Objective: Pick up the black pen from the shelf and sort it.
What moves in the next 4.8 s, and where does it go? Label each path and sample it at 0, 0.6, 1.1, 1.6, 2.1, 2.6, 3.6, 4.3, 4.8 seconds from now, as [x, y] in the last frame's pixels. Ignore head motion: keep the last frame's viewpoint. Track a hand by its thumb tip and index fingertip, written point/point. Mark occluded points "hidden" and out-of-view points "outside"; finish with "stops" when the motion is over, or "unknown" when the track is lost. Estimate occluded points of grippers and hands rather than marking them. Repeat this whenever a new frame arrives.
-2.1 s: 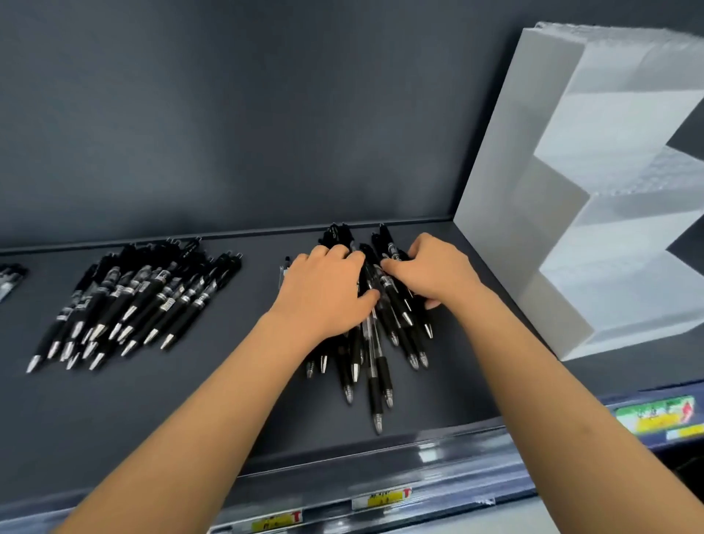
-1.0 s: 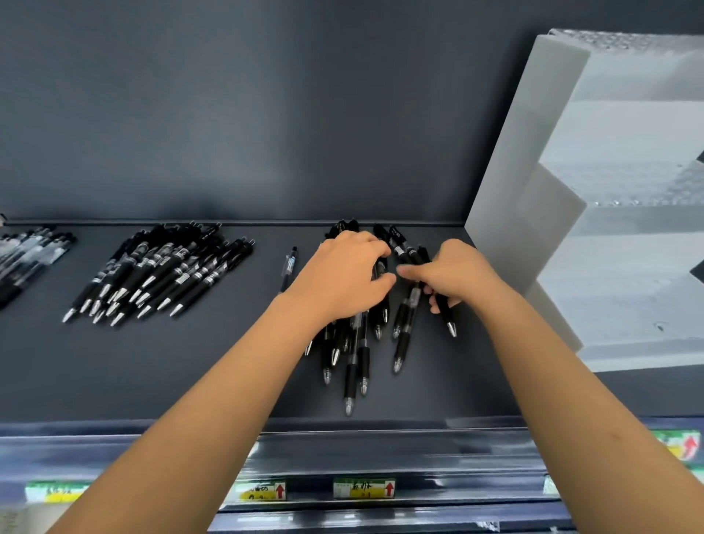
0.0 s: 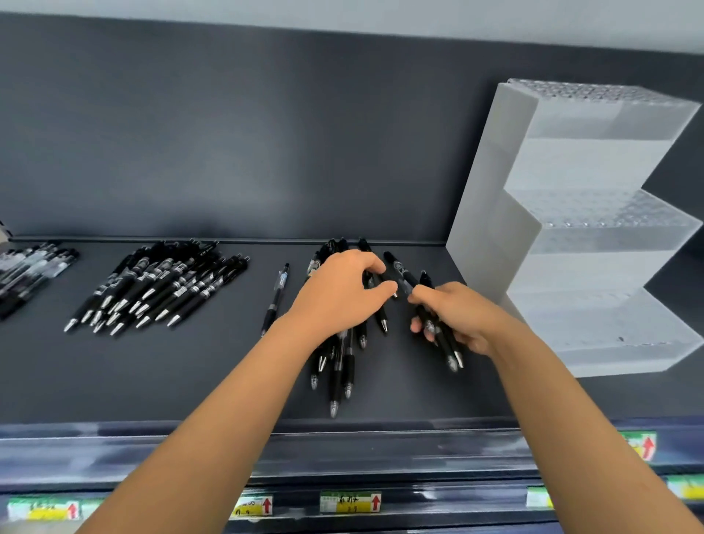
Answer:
black pen with silver bands: hidden [389, 257] [237, 318] [132, 262] hidden hidden hidden hidden hidden
black pen with silver bands: [443, 322] [447, 333] [273, 315] [193, 278] [170, 285] [83, 284] [112, 292] [95, 296] [59, 299]
clear pen with black grip: [414, 295] [425, 314] [249, 294] [172, 259] [148, 255] outside hidden hidden hidden
clear pen with black grip: [433, 326] [438, 346] [252, 335] [170, 285] [143, 296] [54, 294] hidden outside hidden
left hand: [393, 281]/[386, 267] [393, 252]/[386, 261] [251, 296]/[250, 303] [142, 249]/[122, 267] [163, 237]/[163, 258] outside outside outside outside
right hand: [406, 298]/[410, 311] [416, 311]/[419, 318] [239, 273]/[234, 298] [154, 246]/[168, 257] [136, 257]/[138, 261] [33, 266]/[50, 265] [88, 272]/[104, 254] [69, 277]/[86, 254] [27, 288]/[52, 258]

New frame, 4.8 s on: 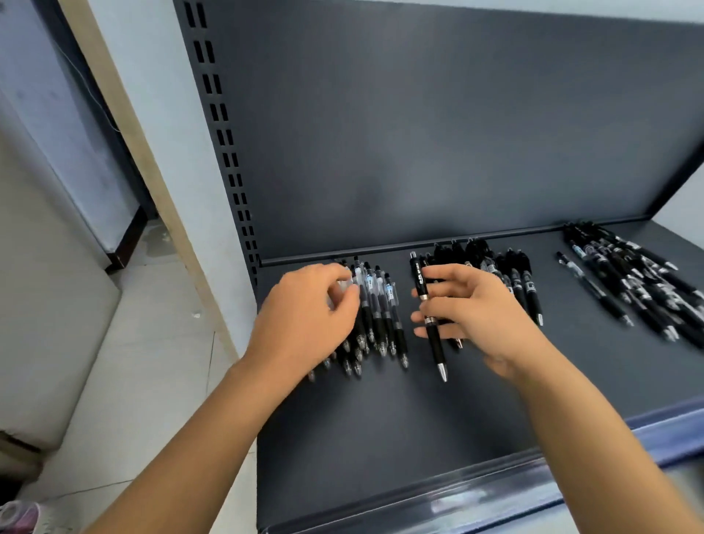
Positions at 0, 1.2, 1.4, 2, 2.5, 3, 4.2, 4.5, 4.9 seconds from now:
clear pen with black grip: hidden hidden hidden hidden hidden [688, 305] [596, 262] [399, 274] [288, 313]
clear pen with black grip: hidden hidden hidden hidden hidden [685, 278] [632, 249] [485, 275] [378, 298]
black pen with silver bands: hidden hidden hidden hidden hidden hidden [655, 220] [500, 246] [389, 267]
black pen with silver bands: hidden hidden hidden hidden [675, 297] [686, 288] [654, 274] [516, 297] [418, 308]
left hand: [354, 280]/[355, 273] [646, 251]/[604, 243] [684, 275]/[620, 230] [676, 260]/[652, 256] [690, 289]/[689, 291] [696, 286]/[683, 297] [601, 252]/[598, 253] [406, 264]/[406, 267] [300, 298]/[285, 306]
right hand: [421, 310]/[417, 275] [668, 256]/[655, 233] [671, 243]/[658, 224] [672, 262]/[659, 253] [660, 285]/[685, 271] [672, 271]/[703, 274] [629, 226]/[631, 242] [474, 253]/[481, 267] [361, 277]/[373, 286]

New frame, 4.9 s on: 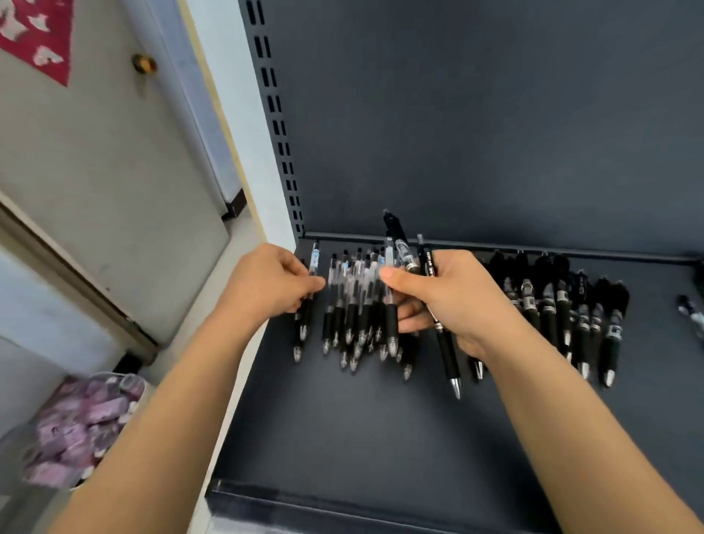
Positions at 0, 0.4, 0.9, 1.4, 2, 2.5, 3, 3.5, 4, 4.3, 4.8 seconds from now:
clear pen with black grip: [391, 297] [316, 290] hidden hidden hidden hidden hidden hidden hidden hidden hidden
black pen with silver bands: [411, 266] [347, 267] [342, 254] [381, 264] [586, 322] hidden hidden hidden hidden hidden hidden
black pen with silver bands: [439, 319] [389, 319] [369, 310] [409, 350] [671, 363] [667, 360] [663, 358] stops
left hand: [324, 278]/[308, 282] [330, 275]/[309, 264] [317, 257]/[319, 254] [394, 246]/[390, 272] [623, 304]/[574, 299] [626, 305]/[584, 279] outside/[702, 293] outside outside outside outside
right hand: [378, 271]/[388, 283] [319, 274]/[345, 270] [317, 254]/[326, 266] [368, 276]/[354, 285] [669, 340]/[677, 297] [617, 308]/[632, 273] outside outside outside outside outside

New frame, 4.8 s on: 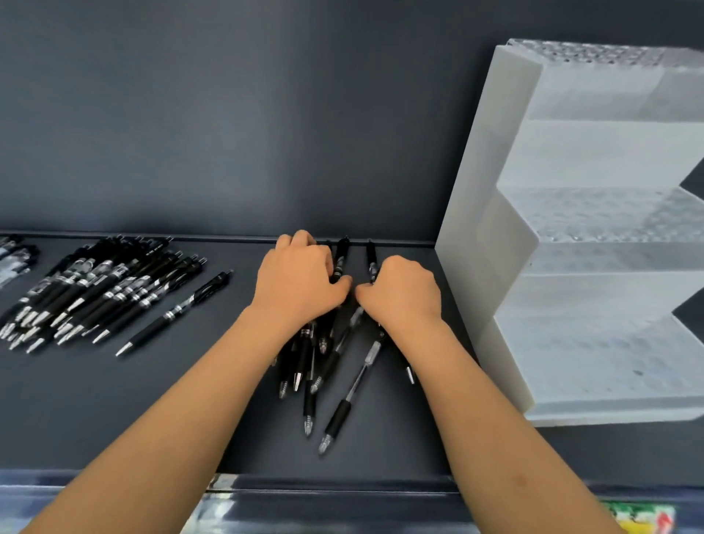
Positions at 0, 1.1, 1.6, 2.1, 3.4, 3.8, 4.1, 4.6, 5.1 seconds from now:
black pen with silver bands: [336, 281] [333, 262] [276, 246] [89, 277] hidden hidden hidden hidden hidden
black pen with silver bands: hidden [353, 237] [344, 228] [140, 248] hidden hidden hidden hidden hidden
black pen with silver bands: [394, 328] [353, 310] [365, 306] [135, 330] hidden hidden hidden hidden hidden
clear pen with black grip: [354, 390] [354, 390] [354, 390] [354, 390] [354, 390] [354, 390] [389, 344] [372, 333] [393, 303]
left hand: [350, 274]/[329, 275] [346, 248]/[344, 257] [285, 223]/[284, 245] [107, 253]/[83, 257] [113, 243]/[105, 237] [266, 302]/[257, 293] [350, 311]/[322, 310] [348, 331]/[329, 343] [324, 303]/[313, 313]
right hand: [360, 281]/[383, 288] [345, 240]/[323, 244] [336, 226]/[324, 233] [133, 231]/[119, 254] [162, 286]/[199, 268] [367, 372]/[378, 392] [385, 314]/[400, 342] [365, 300]/[377, 315] [382, 265]/[380, 280]

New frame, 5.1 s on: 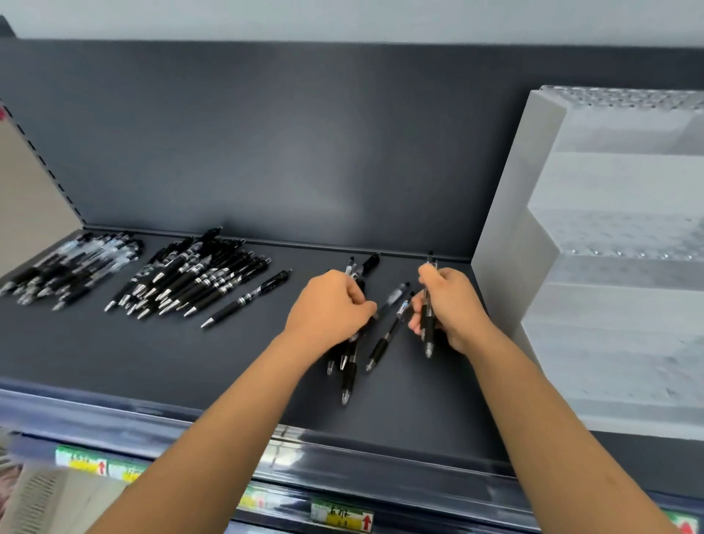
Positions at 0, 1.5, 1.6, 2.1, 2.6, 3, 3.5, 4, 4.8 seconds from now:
clear pen with black grip: [429, 306] [429, 300] [429, 300] [409, 292] [266, 305] [246, 305] [121, 263] [64, 249] hidden
clear pen with black grip: hidden hidden hidden hidden hidden hidden [123, 255] [110, 243] hidden
black pen with silver bands: hidden [356, 318] [356, 318] [360, 314] [203, 283] hidden hidden hidden hidden
black pen with silver bands: [354, 286] [385, 288] [385, 290] [384, 229] [246, 273] hidden hidden hidden hidden
left hand: [369, 301]/[359, 308] [399, 270]/[377, 280] [403, 277]/[372, 285] [385, 221]/[370, 250] [229, 215]/[219, 223] [266, 232]/[256, 230] [98, 251]/[109, 241] [62, 236]/[65, 227] [71, 258]/[100, 237]
right hand: [421, 272]/[419, 285] [415, 268]/[415, 282] [415, 268]/[414, 281] [382, 223]/[387, 272] [239, 266]/[264, 293] [231, 265]/[250, 295] [138, 223]/[110, 250] [106, 228]/[107, 247] [117, 258]/[135, 236]

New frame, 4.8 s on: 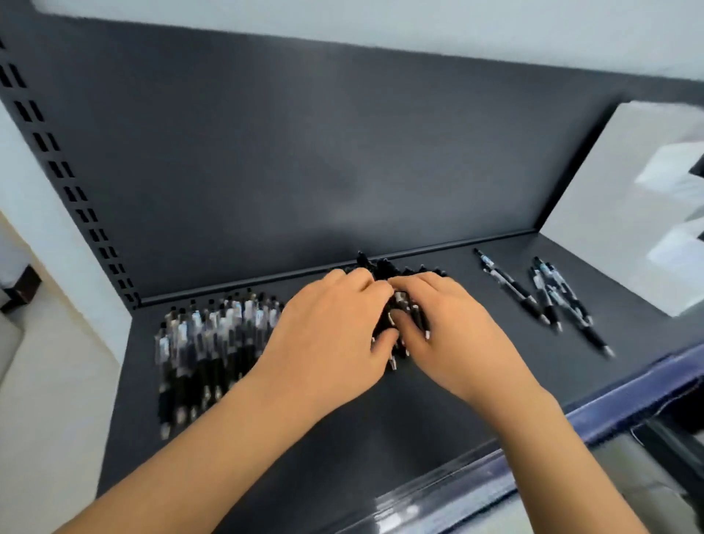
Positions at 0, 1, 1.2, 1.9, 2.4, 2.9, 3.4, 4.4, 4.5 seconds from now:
pair of clear pens with black grips: [561, 291] [561, 291] [566, 285] [579, 290] [607, 268] [536, 281] [296, 307] [288, 344] [288, 344]
clear pen with black grip: [580, 320] [580, 320] [580, 320] [593, 323] [597, 308] [483, 295] [221, 344] hidden hidden
left hand: [406, 319]/[399, 287] [552, 283]/[529, 277] [550, 280]/[525, 275] [584, 291]/[563, 290] [585, 283]/[582, 295] [474, 273]/[474, 282] [237, 310]/[214, 316] [260, 312]/[240, 305] [298, 312]/[271, 300]
right hand: [395, 308]/[385, 279] [566, 273]/[568, 273] [551, 263]/[559, 268] [562, 282]/[576, 271] [591, 257]/[597, 268] [521, 266]/[519, 279] [273, 297]/[287, 304] [280, 300]/[299, 307] [318, 286]/[324, 291]

